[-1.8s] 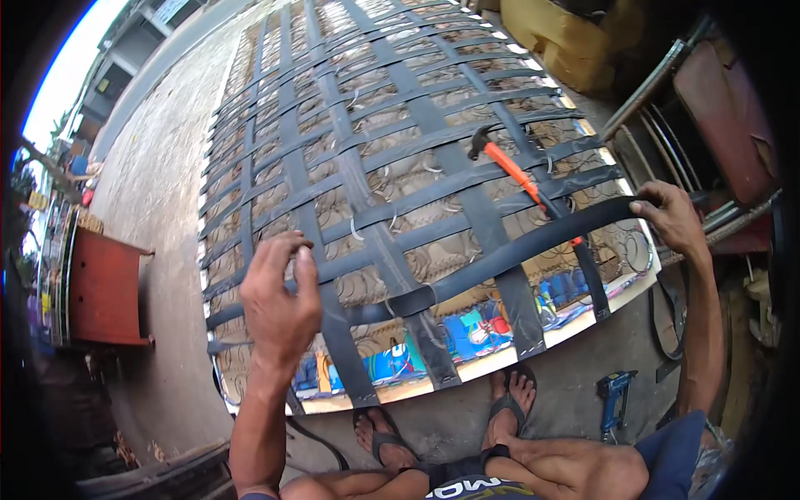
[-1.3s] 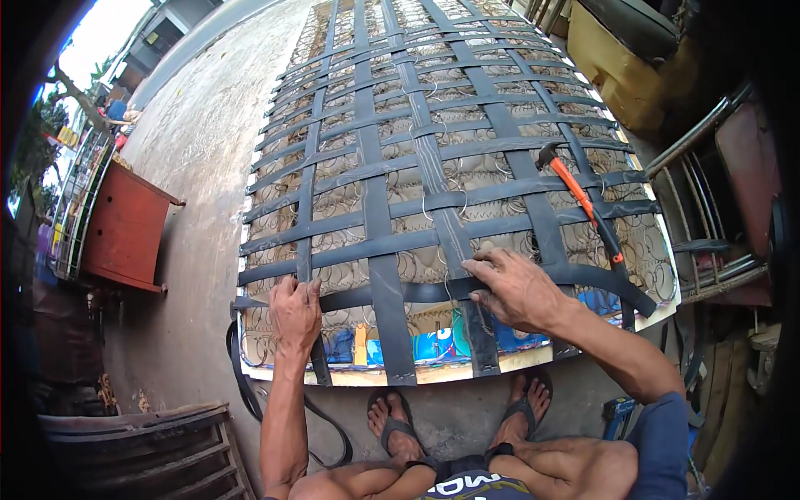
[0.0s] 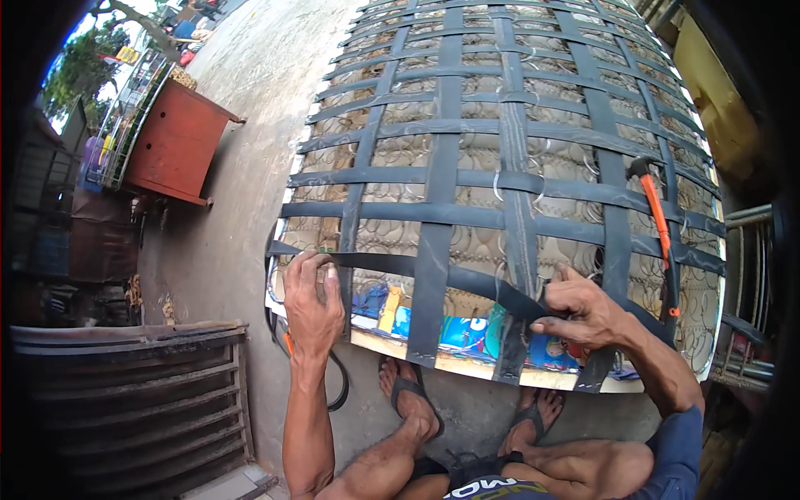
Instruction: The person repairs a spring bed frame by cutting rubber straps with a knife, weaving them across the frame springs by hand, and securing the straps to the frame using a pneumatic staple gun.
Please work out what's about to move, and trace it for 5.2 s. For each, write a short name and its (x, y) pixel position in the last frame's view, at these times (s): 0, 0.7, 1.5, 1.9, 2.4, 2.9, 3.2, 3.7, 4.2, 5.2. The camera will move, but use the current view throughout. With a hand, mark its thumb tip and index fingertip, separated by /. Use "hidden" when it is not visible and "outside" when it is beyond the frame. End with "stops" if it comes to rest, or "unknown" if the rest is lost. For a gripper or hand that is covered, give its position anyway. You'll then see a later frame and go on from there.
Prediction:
long black rubber strap: (462, 279) (409, 266) (520, 292) (537, 301) (627, 348) (547, 342) (552, 338) (568, 338) (584, 343) (583, 346)
left hand: (330, 277)/(325, 261) (305, 225)/(296, 241) (315, 214)/(309, 209) (537, 220)/(540, 207) (610, 354)/(619, 313) (630, 317)/(615, 311) (637, 300)/(618, 306) (643, 304)/(630, 312) (651, 301)/(649, 306) (642, 325)/(641, 305)
right hand: (536, 330)/(564, 316) (538, 313)/(551, 309) (675, 307)/(683, 324) (691, 341)/(702, 353) (646, 411)/(655, 387) (654, 311)/(671, 307) (653, 307)/(664, 302) (649, 317)/(664, 309) (650, 318)/(665, 309) (668, 305)/(663, 309)

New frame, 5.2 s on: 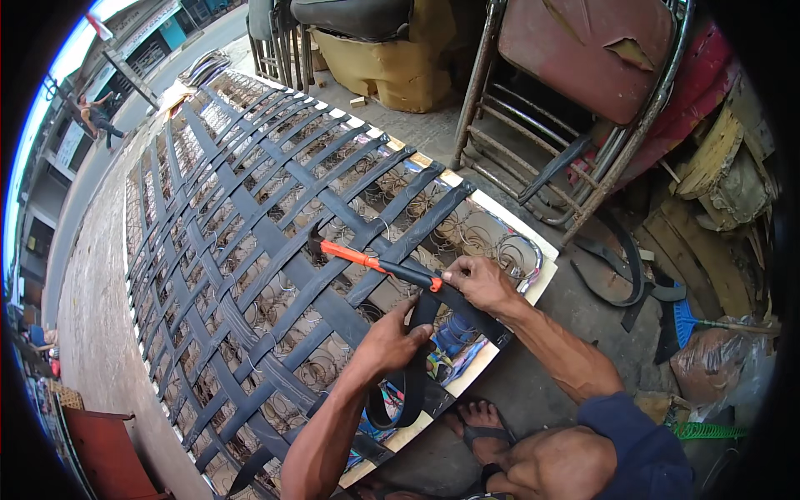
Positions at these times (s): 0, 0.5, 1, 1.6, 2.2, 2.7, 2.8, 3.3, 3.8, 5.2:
long black rubber strap: (412, 381) (417, 320) (373, 351) (383, 349) (383, 354) (393, 350) (384, 354) (380, 357) (385, 361) (383, 363)
blue pneumatic staple gun with green hose: (578, 378) (578, 378) (578, 378) (578, 367) (531, 189) (524, 194) (522, 191) stops
left hand: (432, 320)/(425, 303) (404, 338)/(392, 323) (497, 254)/(490, 225) (498, 243)/(492, 219) (497, 248)/(493, 220) (498, 251)/(493, 221) (497, 255)/(492, 228) (499, 251)/(492, 225) (503, 253)/(494, 225) (512, 249)/(500, 224)
right hand: (444, 275)/(450, 276) (526, 198)/(528, 204) (509, 210)/(513, 208) (580, 384)/(591, 361) (538, 214)/(545, 206) (530, 217)/(537, 209) (530, 220)/(539, 215) (532, 216)/(539, 210) (539, 220)/(545, 212) (532, 210)/(541, 205)

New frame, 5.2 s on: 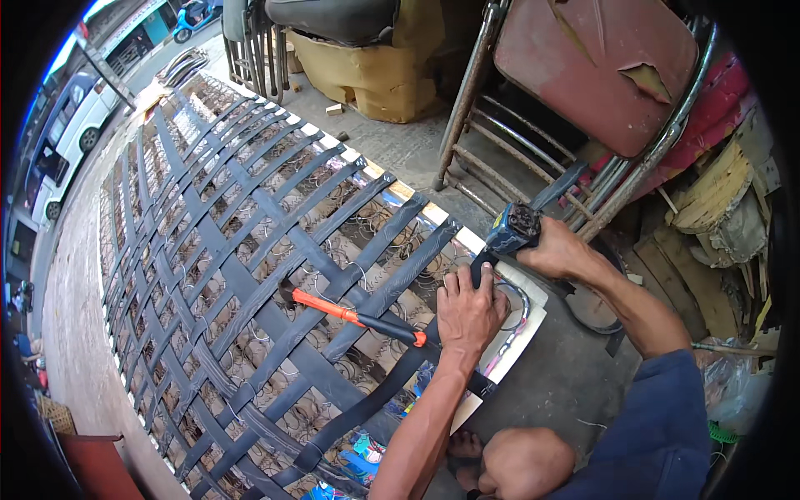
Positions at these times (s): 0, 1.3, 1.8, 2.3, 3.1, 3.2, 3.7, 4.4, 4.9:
long black rubber strap: (362, 410) (333, 416) (342, 441) (304, 466) (273, 485) (277, 494) (252, 499) outside outside
blue pneumatic staple gun with green hose: (514, 230) (526, 389) (539, 375) (546, 386) stops
left hand: (496, 292)/(485, 264) outside outside outside outside outside outside outside outside
right hand: (520, 252)/(529, 244) (517, 366)/(525, 346) (529, 398)/(536, 375) outside outside outside outside/(243, 499) outside/(234, 499) outside

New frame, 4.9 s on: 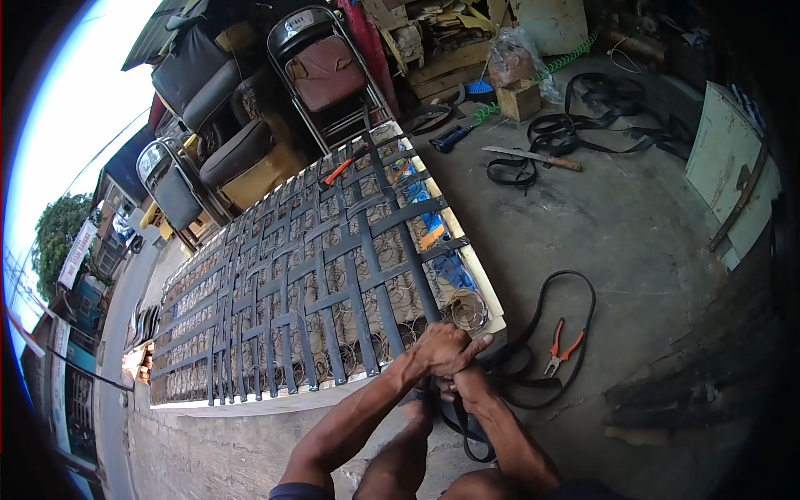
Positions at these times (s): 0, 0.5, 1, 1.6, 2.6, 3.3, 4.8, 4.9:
long black rubber strap: (416, 269) (430, 316) (423, 314) (418, 306) (418, 297) (416, 291) (461, 253) (452, 251)
left hand: (495, 341)/(462, 350) (512, 426)/(494, 423) (494, 408)/(492, 398) (452, 358)/(425, 346) (437, 348)/(431, 354) (455, 363)/(429, 357) (473, 340)/(451, 322) (474, 342)/(452, 324)
right hand: (447, 351)/(445, 366) (463, 456)/(463, 437) (456, 430)/(460, 409) (452, 392)/(449, 400) (447, 380)/(446, 386) (448, 382)/(451, 376) (515, 427)/(531, 414) (509, 398)/(525, 385)

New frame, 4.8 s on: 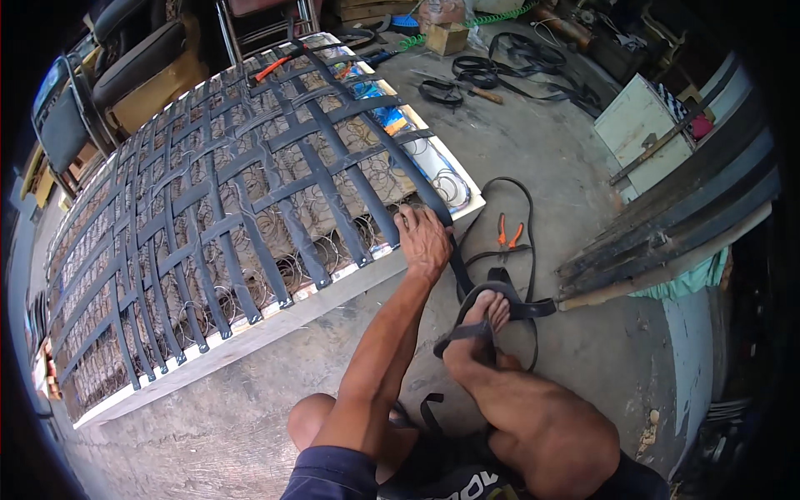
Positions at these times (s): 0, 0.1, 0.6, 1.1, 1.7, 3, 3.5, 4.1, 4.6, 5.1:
long black rubber strap: (402, 160) (392, 158) (405, 164) (382, 142) stops
orange and black claw hammer: (276, 65) (276, 65) (276, 65) (276, 65) (276, 65) (287, 77) (278, 95) (517, 155) (534, 193) (496, 176)
left hand: (448, 230)/(424, 214) (448, 233)/(424, 216) (458, 239)/(431, 216) (395, 188)/(388, 182) (362, 162)/(349, 146) (307, 130)/(288, 120) (304, 126)/(288, 118) (304, 114)/(289, 107) (425, 396)/(418, 393) (444, 387)/(447, 388)
right hand: (484, 319)/(494, 305) (479, 288)/(490, 275) (491, 332)/(490, 321) (440, 181)/(447, 184) (461, 183)/(460, 164) (309, 79)/(311, 78) (272, 94)/(279, 98) (535, 163)/(534, 162) (546, 191)/(550, 193) (527, 188)/(531, 190)

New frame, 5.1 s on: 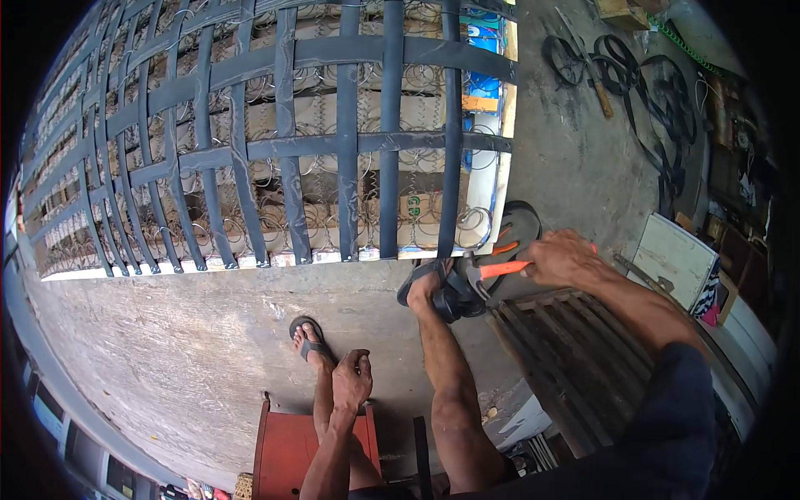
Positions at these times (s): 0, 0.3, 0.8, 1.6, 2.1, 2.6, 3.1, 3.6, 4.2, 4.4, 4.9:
orange and black claw hammer: (515, 267) (463, 343) (468, 285) (526, 292) (539, 178) (527, 178) stops
blue pneumatic staple gun with green hose: outside outside outside outside outside outside outside outside (555, 244) (507, 280) (491, 278)
left hand: (360, 359)/(362, 356) (366, 372)/(368, 369) (356, 392)/(359, 390) (358, 342)/(360, 337) outside outside outside outside outside outside (368, 445)/(344, 429)
right hand: (526, 295)/(531, 289) (488, 343)/(483, 324) (482, 309)/(481, 292) (542, 294)/(551, 277) (537, 198)/(544, 200) (535, 81)/(534, 67) outside (540, 22)/(527, 1) (560, 279)/(542, 242) (520, 305)/(501, 277) (498, 288)/(484, 269)

